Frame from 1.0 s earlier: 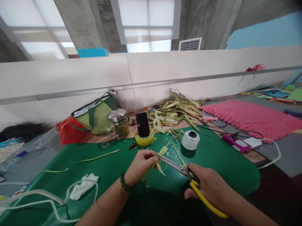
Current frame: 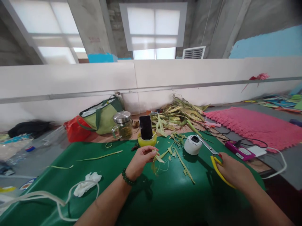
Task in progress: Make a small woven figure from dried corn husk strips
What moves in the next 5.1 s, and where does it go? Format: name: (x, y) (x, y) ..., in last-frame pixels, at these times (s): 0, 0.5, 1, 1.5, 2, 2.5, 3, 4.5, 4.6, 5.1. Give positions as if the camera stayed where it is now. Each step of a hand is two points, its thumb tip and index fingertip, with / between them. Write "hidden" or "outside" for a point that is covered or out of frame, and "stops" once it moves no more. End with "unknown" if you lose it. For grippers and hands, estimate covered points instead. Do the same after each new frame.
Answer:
woven corn husk figure: (156, 158) (157, 157) (157, 159) (153, 153) (157, 153) (155, 147) (156, 143) (157, 150) (158, 151) (157, 154)
left hand: (159, 151)/(158, 152) (158, 149)/(155, 150) (159, 152)/(157, 152) (154, 146)/(151, 148) (157, 149)/(154, 148) (158, 152)/(153, 147) (149, 139)/(150, 141) (163, 152)/(162, 154) stops
right hand: (217, 160)/(218, 160) (219, 158)/(223, 162) (163, 158)/(157, 146) (151, 149)/(155, 156) (154, 148)/(157, 150) (155, 149)/(156, 147) (156, 146)/(159, 144) (157, 147)/(160, 151) (157, 147)/(160, 151) (157, 151)/(162, 155)

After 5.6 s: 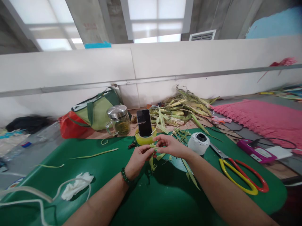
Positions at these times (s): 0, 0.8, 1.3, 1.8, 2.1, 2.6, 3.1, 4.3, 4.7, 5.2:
scissors with yellow and red handles: (230, 164) (229, 163) (272, 172) (231, 215) (222, 215) (210, 216) (211, 217) (215, 222) (208, 222) (206, 219)
woven corn husk figure: (154, 150) (152, 148) (154, 151) (157, 160) (160, 163) (159, 164) (160, 165) (157, 164) (160, 167) (159, 167)
left hand: (158, 148)/(157, 150) (154, 147)/(152, 145) (154, 150)/(152, 147) (159, 162)/(157, 156) (163, 169)/(160, 162) (162, 169)/(159, 163) (163, 171)/(160, 165) (160, 167)/(158, 161) (163, 172)/(161, 164) (163, 173)/(160, 165)
right hand: (156, 152)/(154, 144) (237, 164)/(233, 162) (260, 164)/(264, 157) outside/(210, 196) unknown

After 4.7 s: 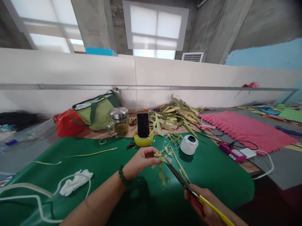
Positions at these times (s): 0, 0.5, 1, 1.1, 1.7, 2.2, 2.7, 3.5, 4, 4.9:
scissors with yellow and red handles: (197, 197) (196, 198) (202, 192) (205, 183) (189, 163) (178, 170) (179, 160) (176, 161) (176, 161) (182, 165)
woven corn husk figure: (160, 159) (160, 159) (160, 157) (162, 161) (167, 162) (164, 159) (167, 162) (164, 166) (160, 159) (161, 157)
left hand: (163, 161)/(160, 157) (164, 162)/(160, 158) (164, 161)/(160, 158) (166, 166)/(162, 160) (169, 166)/(167, 162) (166, 159)/(164, 167) (171, 166)/(169, 171) (169, 166)/(164, 172) (165, 159)/(161, 163) (164, 157)/(160, 158)
right hand: (205, 205)/(187, 203) (195, 201)/(188, 206) (198, 192)/(188, 188) (191, 183)/(187, 178) (173, 161)/(176, 155) (165, 166)/(168, 160) (166, 160)/(169, 153) (164, 161)/(165, 155) (163, 162)/(165, 156) (178, 178)/(170, 160)

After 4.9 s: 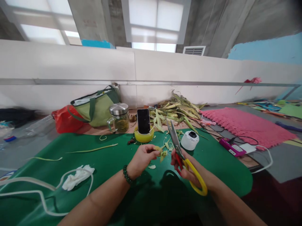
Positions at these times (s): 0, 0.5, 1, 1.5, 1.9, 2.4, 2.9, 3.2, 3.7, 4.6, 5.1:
scissors with yellow and red handles: (183, 160) (192, 167) (193, 168) (196, 164) (199, 170) (199, 173) (201, 170) (196, 171) stops
woven corn husk figure: (162, 153) (161, 153) (161, 156) (162, 157) (161, 155) (161, 156) (162, 156) (162, 158) (162, 160) (162, 162) (163, 165)
left hand: (165, 153)/(162, 154) (165, 154)/(162, 154) (166, 157)/(162, 157) (166, 157)/(162, 158) (165, 154)/(161, 158) (165, 155)/(161, 160) (165, 154)/(161, 160) (166, 158)/(162, 162) (167, 160)/(163, 163) (166, 163)/(163, 166) (167, 164)/(164, 168)
right hand: (180, 173)/(172, 155) (184, 183)/(182, 160) (187, 184)/(188, 165) (186, 169)/(193, 164) (195, 191)/(196, 171) (197, 198)/(193, 173) (194, 173)/(186, 165) (190, 173)/(187, 168) (192, 170)/(189, 167) (196, 195)/(193, 171) (188, 179)/(193, 173)

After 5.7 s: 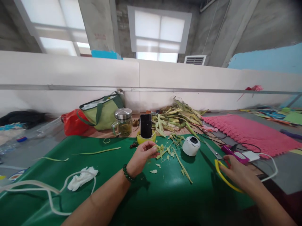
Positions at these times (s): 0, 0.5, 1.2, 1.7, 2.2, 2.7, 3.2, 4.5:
woven corn husk figure: (159, 150) (156, 149) (156, 148) (157, 148) (155, 147) (156, 145) (156, 145) (162, 139)
left hand: (160, 147)/(155, 148) (160, 146)/(154, 144) (161, 148)/(159, 145) (159, 145)/(158, 143) (155, 144)/(154, 145) (157, 146)/(152, 144) (157, 145)/(152, 144) (150, 158)/(152, 158)
right hand: (220, 161)/(222, 159) (189, 154)/(186, 153) (158, 146)/(159, 145) (158, 145)/(159, 145) (155, 149)/(157, 143) (156, 145)/(158, 144) (156, 146)/(159, 144) (162, 141)/(165, 136)

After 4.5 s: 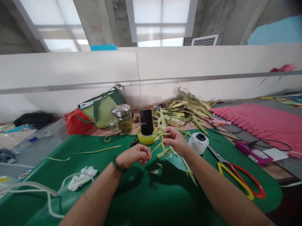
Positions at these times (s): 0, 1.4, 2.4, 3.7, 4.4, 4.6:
woven corn husk figure: (161, 138) (142, 139) (146, 143) (155, 145) (152, 148) (153, 144)
left hand: (148, 159)/(150, 160) (151, 142)/(147, 142) (153, 148)/(149, 145) (153, 150)/(154, 143) (156, 148)/(152, 146) (154, 143)/(151, 141)
right hand: (161, 140)/(165, 134) (164, 144)/(164, 141) (156, 152)/(155, 145) (155, 151)/(159, 148) (152, 153)/(157, 155) (152, 151)/(153, 148)

